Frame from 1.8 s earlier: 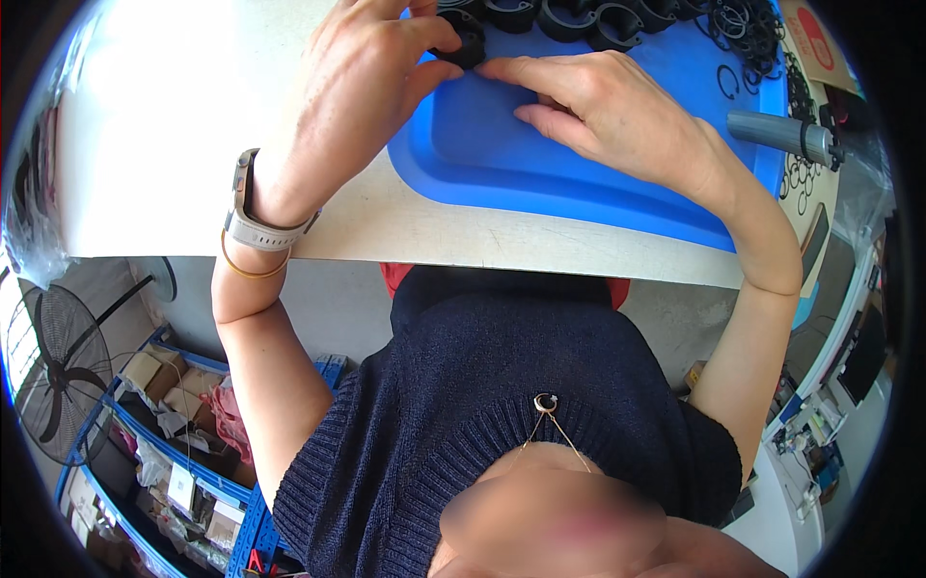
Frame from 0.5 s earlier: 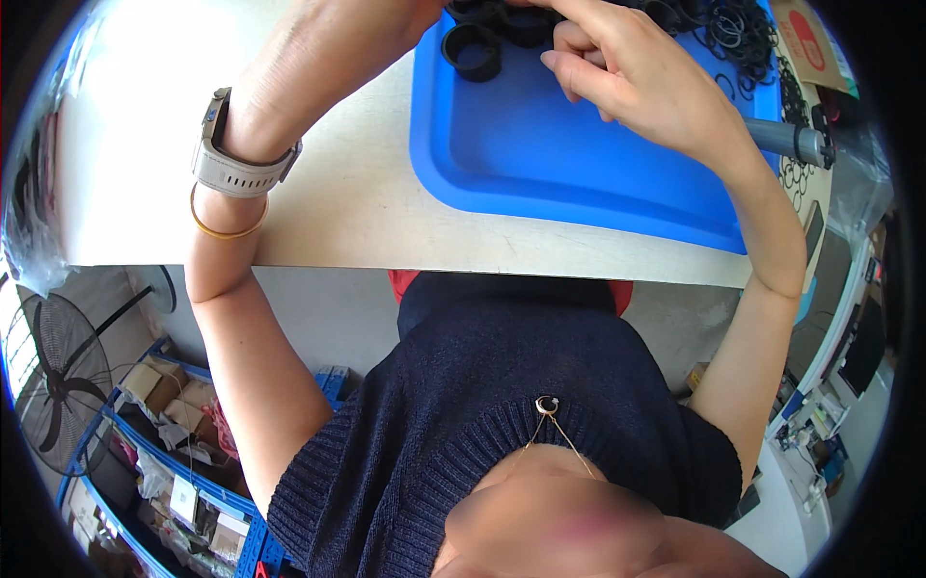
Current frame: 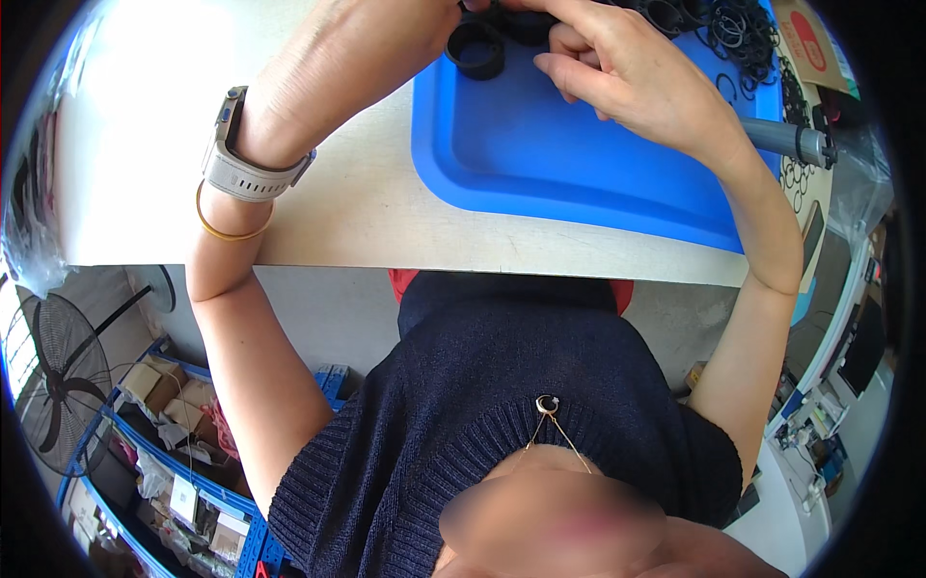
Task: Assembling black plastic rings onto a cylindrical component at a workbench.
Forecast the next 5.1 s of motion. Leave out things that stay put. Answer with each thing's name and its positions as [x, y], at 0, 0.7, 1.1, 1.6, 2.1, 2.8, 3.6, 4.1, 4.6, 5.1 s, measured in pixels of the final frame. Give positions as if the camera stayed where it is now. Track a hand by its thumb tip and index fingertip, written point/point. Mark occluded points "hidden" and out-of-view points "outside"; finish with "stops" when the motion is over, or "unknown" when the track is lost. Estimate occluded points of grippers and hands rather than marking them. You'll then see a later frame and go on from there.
left hand: [438, 5]/[471, 10] outside [435, 11]/outside [439, 16]/outside [442, 12]/outside [447, 14]/outside outside outside outside [460, 3]/outside

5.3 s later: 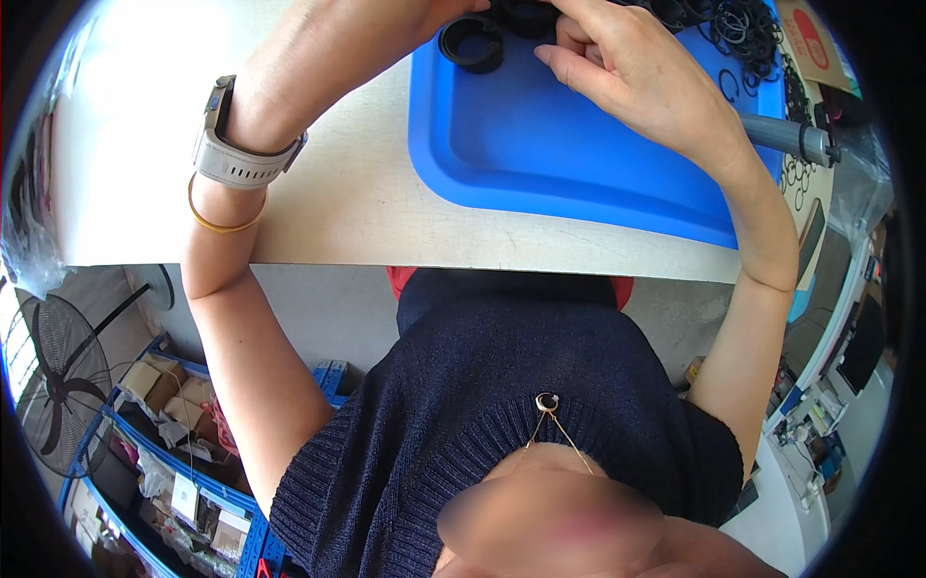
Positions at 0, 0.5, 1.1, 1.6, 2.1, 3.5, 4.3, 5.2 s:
left hand: [467, 3]/outside [475, 7]/[471, 2] [474, 5]/[469, 0] [477, 8]/[472, 3] [472, 8]/[468, 2] outside [609, 191]/[620, 179] [495, 16]/outside
right hand: [557, 60]/[536, 6] [555, 64]/[528, 8] [553, 63]/[530, 8] [554, 60]/[528, 6] [553, 61]/[526, 5] [609, 33]/outside [732, 139]/[743, 129] [711, 162]/[724, 143]

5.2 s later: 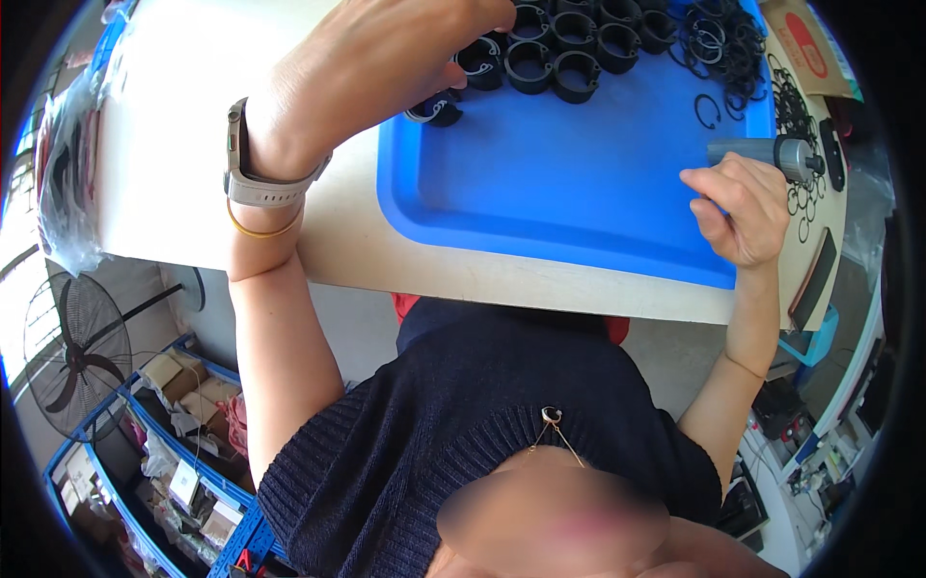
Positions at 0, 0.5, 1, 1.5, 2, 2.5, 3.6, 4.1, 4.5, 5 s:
left hand: [455, 72]/[500, 31] [461, 65]/[490, 40] [459, 64]/[485, 44] [462, 67]/[485, 47] [461, 69]/[481, 48] [456, 65]/[477, 46] outside [367, 6]/outside [384, 28]/[388, 14] [408, 130]/[391, 79]

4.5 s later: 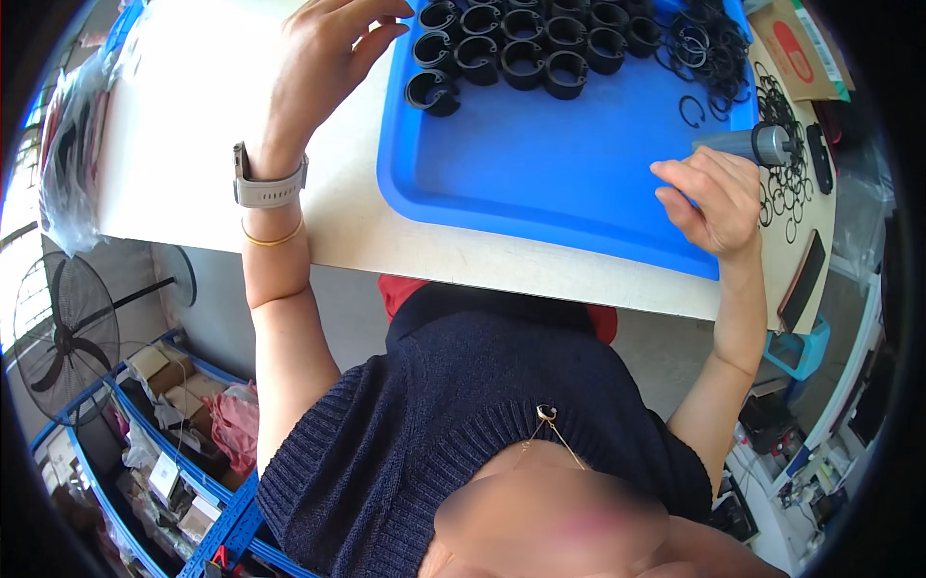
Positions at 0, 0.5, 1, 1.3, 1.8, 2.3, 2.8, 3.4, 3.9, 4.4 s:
left hand: [396, 27]/[401, 14] [411, 124]/[398, 75] [414, 117]/[403, 79] [414, 114]/[409, 77] [411, 111]/[413, 67] [411, 113]/[413, 70] [412, 113]/[414, 69] [483, 184]/[480, 152] [496, 197]/[495, 177] [502, 196]/[507, 175]

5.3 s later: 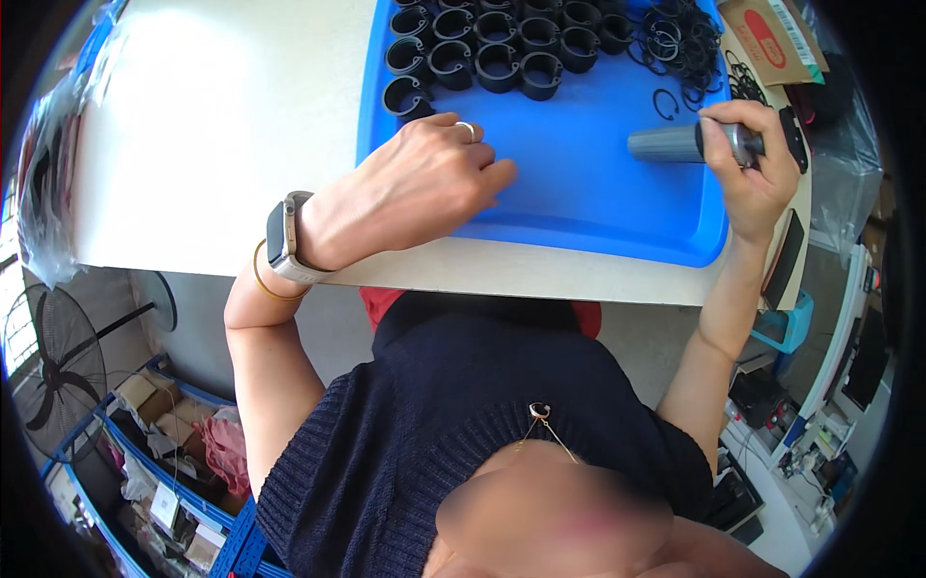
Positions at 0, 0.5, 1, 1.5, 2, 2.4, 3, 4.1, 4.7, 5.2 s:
gray cylindrical tool: [692, 143] [659, 117] [663, 122] [657, 133] stops
left hand: [474, 196]/[479, 180] [470, 202]/[476, 182] [398, 74]/[405, 57] [396, 32]/[406, 29] [380, 42]/[405, 39] [378, 49]/[403, 45] [366, 46]/[382, 35] [372, 68]/[382, 59] [403, 83]/[396, 70] [403, 85]/[395, 73]
right hand: [699, 117]/[716, 114] [641, 117]/[646, 67] [686, 160]/[689, 93] [742, 138]/[728, 103] [737, 144]/[721, 112] [731, 145]/[716, 115] [727, 144]/[712, 114] [719, 142]/[709, 115] stops

